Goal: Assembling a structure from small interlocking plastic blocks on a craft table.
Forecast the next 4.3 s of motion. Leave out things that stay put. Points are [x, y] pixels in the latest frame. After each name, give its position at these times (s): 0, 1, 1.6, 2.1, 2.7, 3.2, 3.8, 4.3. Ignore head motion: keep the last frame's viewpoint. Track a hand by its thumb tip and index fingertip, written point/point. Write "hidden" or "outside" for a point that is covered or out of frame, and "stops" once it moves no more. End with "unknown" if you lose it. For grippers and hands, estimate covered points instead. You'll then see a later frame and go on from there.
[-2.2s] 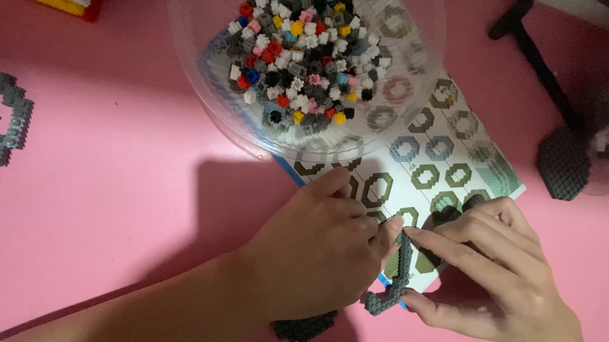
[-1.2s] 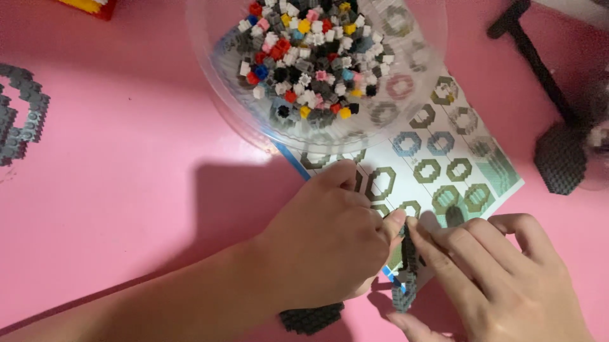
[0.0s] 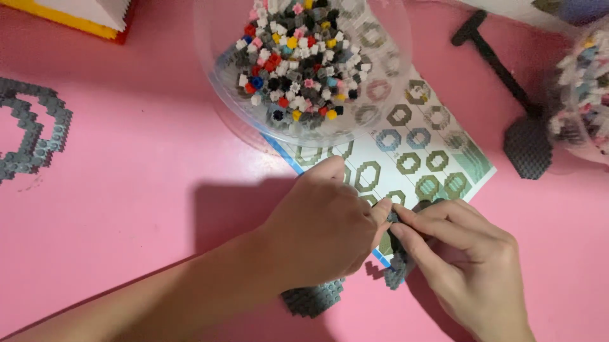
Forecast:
curved grey block assembly: [399, 256] [416, 297] [439, 278] [425, 223] [418, 232] stops
left hand: [381, 212]/[378, 209] [390, 213]/[402, 202] [390, 189]/[407, 172] [397, 180]/[419, 192] [396, 182]/[405, 180] stops
right hand: [397, 232]/[394, 213] [431, 309]/[419, 296] [439, 278]/[426, 270] [429, 194]/[416, 197] [421, 201]/[411, 174] stops

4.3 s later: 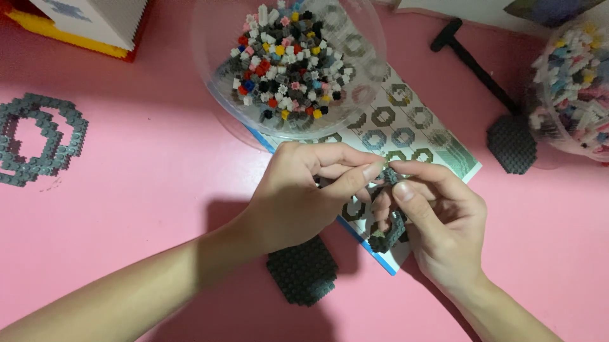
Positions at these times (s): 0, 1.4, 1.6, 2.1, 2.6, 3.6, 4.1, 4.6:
left hand: [374, 170]/[384, 169] [376, 171]/[389, 173] [380, 174]/[394, 180] [378, 176]/[390, 179] [377, 176]/[391, 182] stops
right hand: [400, 189]/[391, 168] [395, 192]/[392, 178] [396, 187]/[391, 184] [398, 190]/[392, 182] [399, 189]/[393, 184] [393, 190]/[393, 189] [397, 192]/[396, 187] [400, 186]/[398, 191]

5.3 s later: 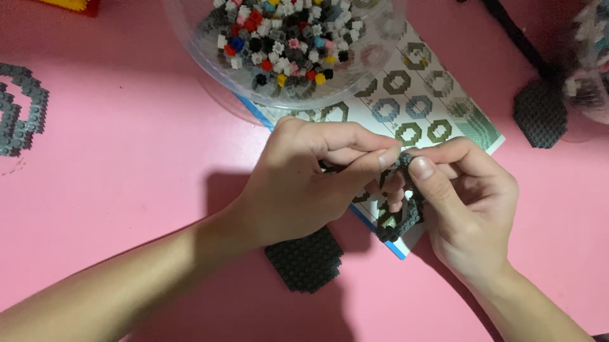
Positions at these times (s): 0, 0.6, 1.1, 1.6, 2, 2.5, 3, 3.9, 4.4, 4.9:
curved grey block assembly: [413, 205] [412, 206] [416, 207] [423, 209] [423, 211] [411, 206] [405, 207] [404, 205] [399, 204] [394, 199]
left hand: [395, 158]/[410, 168] [396, 155]/[411, 163] [396, 156]/[407, 156] [398, 154]/[411, 158] [395, 156]/[406, 157] [394, 157]/[403, 160] [394, 159]/[407, 164] [392, 160]/[406, 164] [392, 165]/[403, 171] [397, 163]/[406, 156]
right hand: [417, 165]/[414, 165] [419, 166]/[414, 167] [416, 165]/[412, 170] [419, 166]/[413, 169] [419, 166]/[412, 169] [411, 168]/[402, 159] [409, 171]/[404, 165] [406, 169]/[404, 169] [405, 171]/[415, 175] [407, 169]/[399, 154]

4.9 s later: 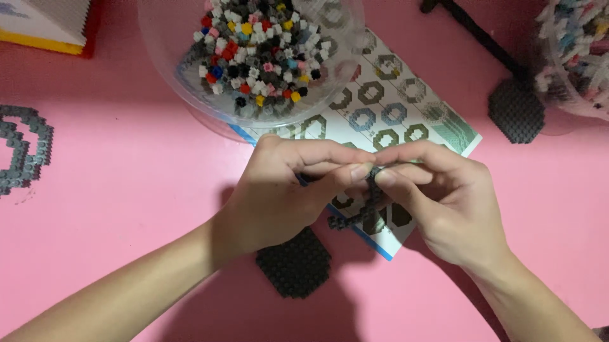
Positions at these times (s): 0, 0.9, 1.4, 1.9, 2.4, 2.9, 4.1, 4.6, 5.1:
curved grey block assembly: [370, 203] [378, 194] [367, 195] [376, 186] [391, 183] [386, 181] [387, 188] [385, 203] [380, 198]
small black hammer: [477, 31] [477, 31] [477, 31] [477, 31] [477, 31] [460, 24] [477, 125] hidden hidden
left hand: [363, 171]/[377, 163] [374, 160]/[375, 183] [362, 159]/[363, 188] [362, 154]/[372, 155] [396, 222]/[381, 194] [379, 211]/[357, 211] [376, 212]/[351, 217] [378, 224]/[340, 236] [379, 219]/[331, 235]
right hand: [382, 174]/[375, 161] [391, 173]/[389, 163] [377, 174]/[377, 170] [379, 188]/[392, 151] [519, 67]/[514, 45] [471, 54]/[506, 34] [519, 163]/[520, 143] [329, 66]/[332, 44] [268, 51]/[257, 45]

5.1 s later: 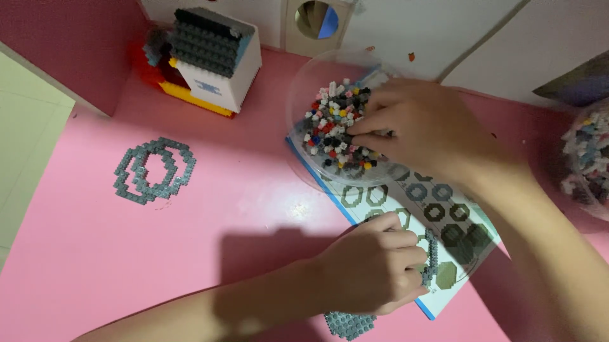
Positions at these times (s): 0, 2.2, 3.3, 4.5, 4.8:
curved grey block assembly: [432, 258] [439, 290] [427, 283] [435, 282] [435, 283]
left hand: [430, 276]/[388, 282] outside/[297, 254] [430, 241]/[434, 228] [434, 256]/[440, 247] [439, 259]/[441, 251]
right hand: [359, 135]/[350, 130] [450, 256]/[442, 243] [437, 273]/[447, 238] [444, 263]/[444, 243] [443, 262]/[447, 248]

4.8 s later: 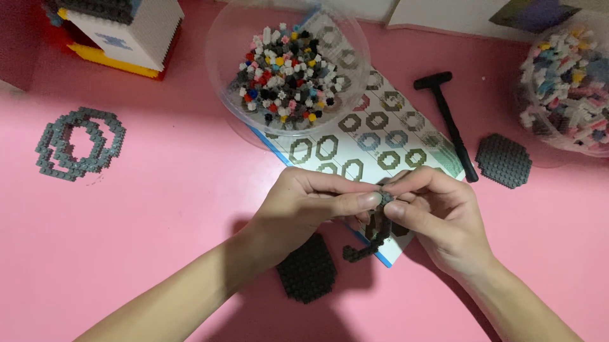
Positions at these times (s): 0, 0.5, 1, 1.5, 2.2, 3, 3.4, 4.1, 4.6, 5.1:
curved grey block assembly: [383, 231] [381, 230] [380, 235] [403, 204] [403, 235] [384, 230] [385, 234] [396, 231] [397, 230] [390, 227]
left hand: [374, 203]/[383, 196] [371, 199]/[376, 208] [365, 195]/[372, 194] [365, 188]/[370, 196] [364, 195]/[373, 190] [368, 194]/[375, 193] [363, 182]/[365, 199] [365, 186]/[370, 191] [367, 186]/[373, 196] [368, 188]/[376, 195]
right hand: [390, 210]/[392, 195] [389, 210]/[392, 196] [386, 200]/[388, 194] [408, 168]/[409, 166] [406, 205]/[406, 179] [391, 205]/[392, 191] [392, 210]/[385, 186] [400, 203]/[397, 180] [397, 197]/[392, 188] [395, 198]/[390, 188]

